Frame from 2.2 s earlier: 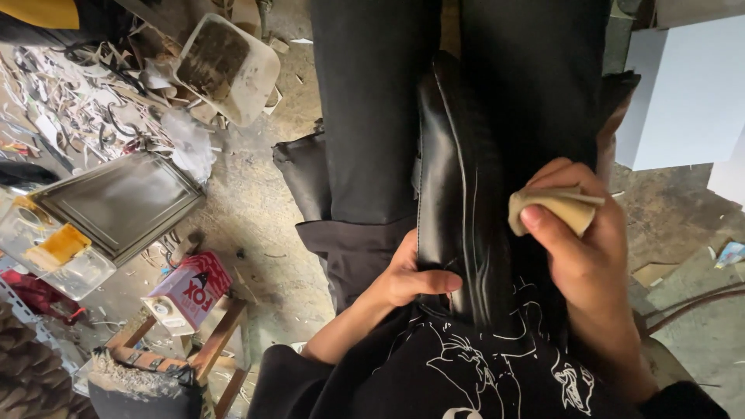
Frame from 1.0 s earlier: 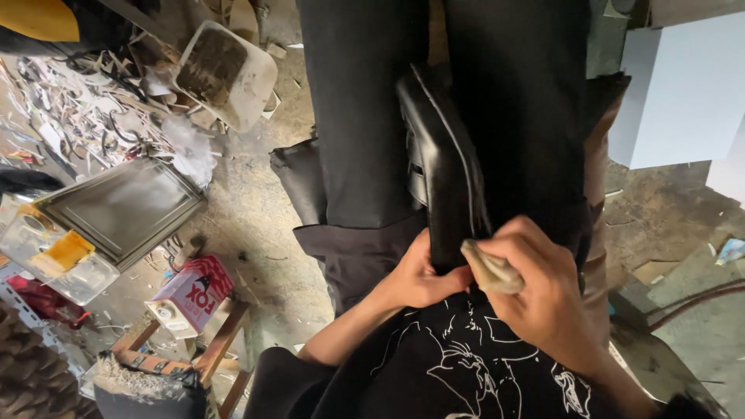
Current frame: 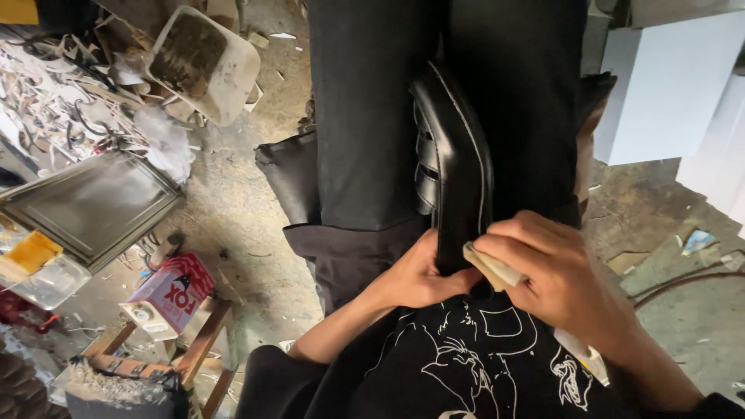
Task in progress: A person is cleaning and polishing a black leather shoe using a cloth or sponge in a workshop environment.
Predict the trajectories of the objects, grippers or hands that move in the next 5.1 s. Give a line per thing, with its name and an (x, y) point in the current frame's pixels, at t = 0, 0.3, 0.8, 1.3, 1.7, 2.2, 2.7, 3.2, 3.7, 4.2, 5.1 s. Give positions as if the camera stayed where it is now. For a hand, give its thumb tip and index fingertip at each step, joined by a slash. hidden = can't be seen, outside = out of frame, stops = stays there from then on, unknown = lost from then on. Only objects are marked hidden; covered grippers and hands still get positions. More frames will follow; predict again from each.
rolled beige cleaning pad: (492, 267) (485, 278) (491, 244) (485, 268) (500, 269) (493, 223) (494, 267) (558, 192) (522, 181) (534, 190) (560, 163)
left hand: (478, 271)/(465, 279) (469, 276)/(461, 277) (478, 268)/(474, 272) (478, 272)/(473, 279) (478, 269)/(474, 276) (475, 267)/(467, 273) (472, 267)/(467, 274) (481, 266)/(468, 277) (477, 268)/(469, 276) (467, 285)/(462, 281) (482, 224)/(491, 188)
right hand: (484, 257)/(475, 243) (487, 267)/(467, 255) (472, 234)/(472, 225) (474, 262)/(465, 250) (478, 257)/(478, 251) (468, 206)/(470, 199) (478, 262)/(475, 254) (532, 185)/(538, 165) (501, 174)/(513, 161) (504, 189)/(512, 165) (534, 158)/(540, 138)

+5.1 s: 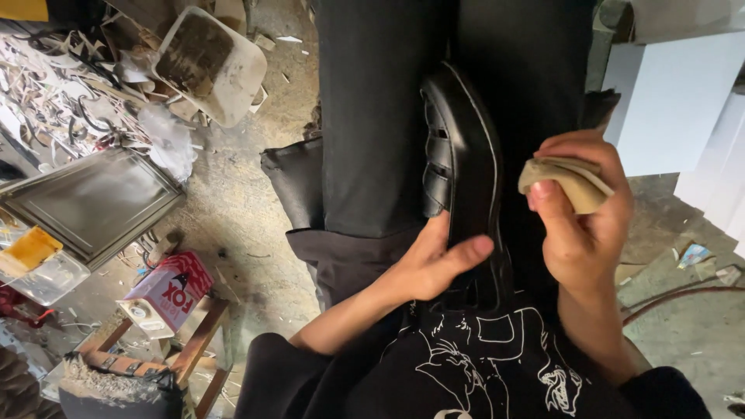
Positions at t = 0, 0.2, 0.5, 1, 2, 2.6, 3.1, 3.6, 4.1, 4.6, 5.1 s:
black leather sandal shoe: (464, 186) (476, 172) (501, 155) (503, 153) (494, 163) (496, 154) (495, 153) (505, 152) (489, 159) (516, 156) (528, 147)
rolled beige cleaning pad: (567, 184) (584, 179) (582, 159) (570, 200) (623, 159) (675, 78) (670, 79) (636, 128) (526, 173) (599, 122) (609, 142)
left hand: (487, 239)/(496, 204) (495, 224)/(489, 236) (537, 222)/(529, 136) (559, 222)/(555, 164) (575, 248)/(540, 149) (546, 222)/(535, 162) (543, 223)/(533, 158) (556, 234)/(562, 127) (513, 238)/(514, 168) (575, 247)/(559, 137) (606, 253)/(583, 133)
right hand: (541, 178)/(547, 159) (559, 173)/(563, 156) (548, 149)/(557, 139) (543, 201)/(547, 198) (594, 154)/(597, 148) (642, 67)/(654, 61) (637, 65)/(648, 56) (601, 116)/(609, 112) (505, 165)/(524, 151) (574, 98)/(594, 105) (581, 129)/(597, 114)

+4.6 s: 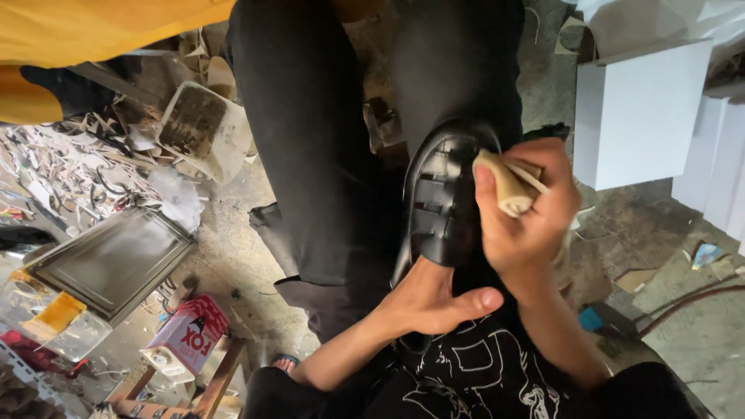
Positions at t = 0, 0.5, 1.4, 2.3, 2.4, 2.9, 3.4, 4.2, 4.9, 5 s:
black leather sandal shoe: (443, 216) (447, 212) (450, 214) (456, 218) (454, 218) (451, 218) (451, 223) (454, 222) (479, 236) (481, 238)
rolled beige cleaning pad: (509, 183) (516, 202) (561, 182) (547, 206) (524, 190) (539, 169) (562, 170) (543, 175) (630, 187) (637, 191)
left hand: (497, 299)/(483, 194) (515, 307)/(496, 193) (520, 299)/(496, 188) (529, 301)/(503, 196) (530, 297)/(496, 190) (525, 298)/(495, 194) (529, 304)/(497, 193) (541, 313)/(488, 190) (557, 342)/(521, 242) (555, 342)/(522, 244)
right hand: (484, 165)/(504, 167) (491, 192)/(503, 177) (538, 182)/(538, 158) (513, 195)/(521, 181) (503, 176)/(518, 168) (517, 160)/(529, 140) (542, 167)/(532, 145) (528, 160)/(544, 146) (601, 174)/(606, 154) (612, 180)/(621, 157)

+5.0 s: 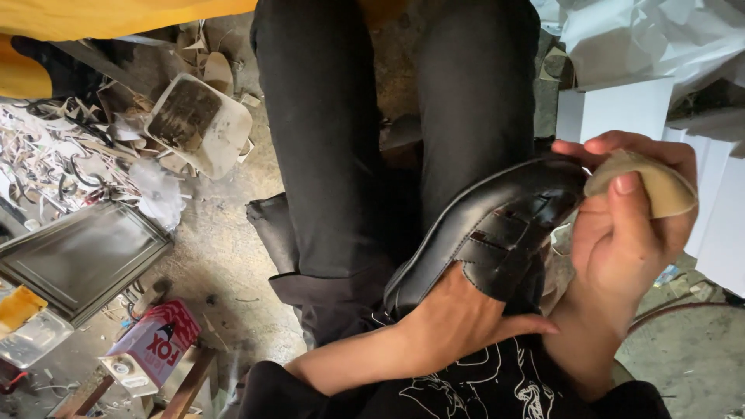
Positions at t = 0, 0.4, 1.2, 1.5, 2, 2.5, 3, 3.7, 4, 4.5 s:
black leather sandal shoe: (489, 233) (484, 235) (489, 228) (486, 224) (485, 222) (486, 225) (466, 218) (460, 213) (456, 211) (446, 206)
rolled beige cleaning pad: (643, 185) (619, 185) (677, 217) (526, 285) (514, 277) (552, 249) (543, 211) (479, 253) (469, 256) (696, 218)
left hand: (557, 332)/(530, 237) (538, 317)/(498, 315) (526, 300)/(540, 247) (494, 306)/(518, 275) (487, 280)/(489, 277) (523, 287)/(518, 238) (458, 246)/(481, 243) (468, 250)/(483, 241) (464, 255)/(475, 250) (410, 283)/(411, 215)
right hand: (621, 174)/(627, 156) (593, 165)/(628, 156) (619, 199)/(661, 192) (510, 284)/(514, 262) (499, 280)/(514, 259) (519, 244)/(538, 223) (514, 203)/(529, 191) (455, 243)/(474, 234) (456, 251)/(464, 241) (657, 213)/(657, 185)

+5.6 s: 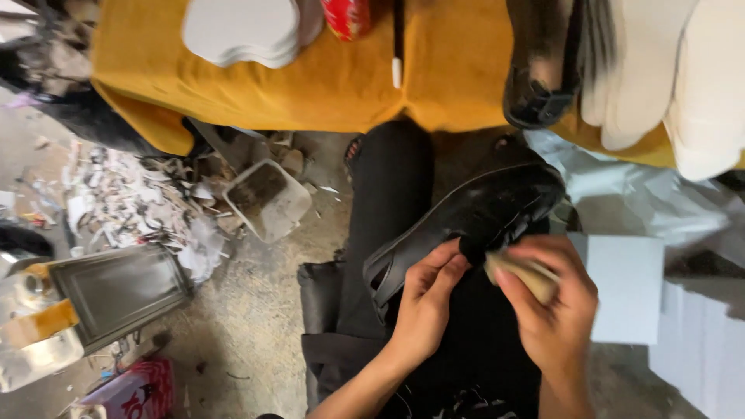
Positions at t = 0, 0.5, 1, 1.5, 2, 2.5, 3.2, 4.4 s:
black leather sandal shoe: (463, 221) (467, 227) (474, 247) (478, 262) (465, 271) (444, 291) (484, 327) (482, 288)
rolled beige cleaning pad: (523, 276) (498, 262) (588, 258) (512, 261) (636, 242) (566, 289) (507, 278) (610, 317)
left hand: (461, 257)/(483, 244) (472, 267)/(475, 239) (496, 290)/(490, 258) (499, 327)/(503, 299) (495, 318)/(494, 276) (474, 332)/(471, 320) (495, 368)/(476, 356) (499, 330)/(490, 327)
right hand: (501, 265)/(513, 254) (494, 257)/(494, 242) (567, 258)/(576, 245) (492, 262)/(504, 244) (611, 231)/(634, 221) (549, 291)/(555, 272) (493, 278)/(495, 267) (588, 319)/(592, 292)

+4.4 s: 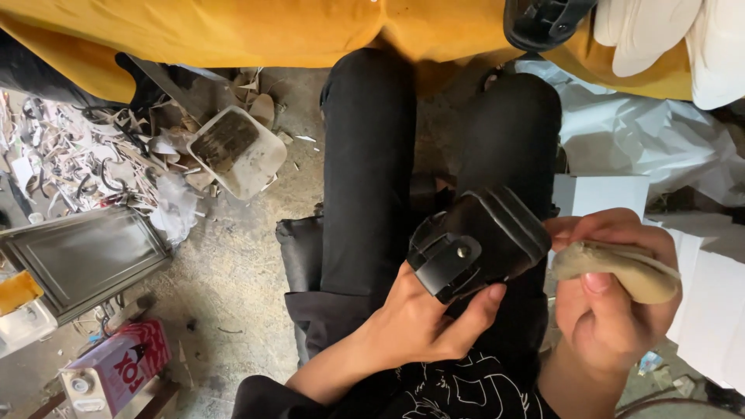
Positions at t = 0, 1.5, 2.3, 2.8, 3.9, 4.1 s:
black leather sandal shoe: (477, 244) (507, 247) (508, 238) (509, 236) (508, 196) (491, 192)
rolled beige cleaning pad: (617, 269) (600, 292) (588, 291) (588, 289) (581, 214) (582, 220)
left hand: (495, 290)/(486, 287) (551, 288)/(532, 285) (537, 284)/(545, 253) (535, 279)/(533, 270) (520, 230)/(517, 210) (498, 222)/(493, 199)
right hand: (593, 272)/(598, 242) (562, 274)/(577, 274) (554, 273)/(562, 274) (548, 267)/(564, 266) (575, 216)/(568, 221) (577, 224)/(573, 222)

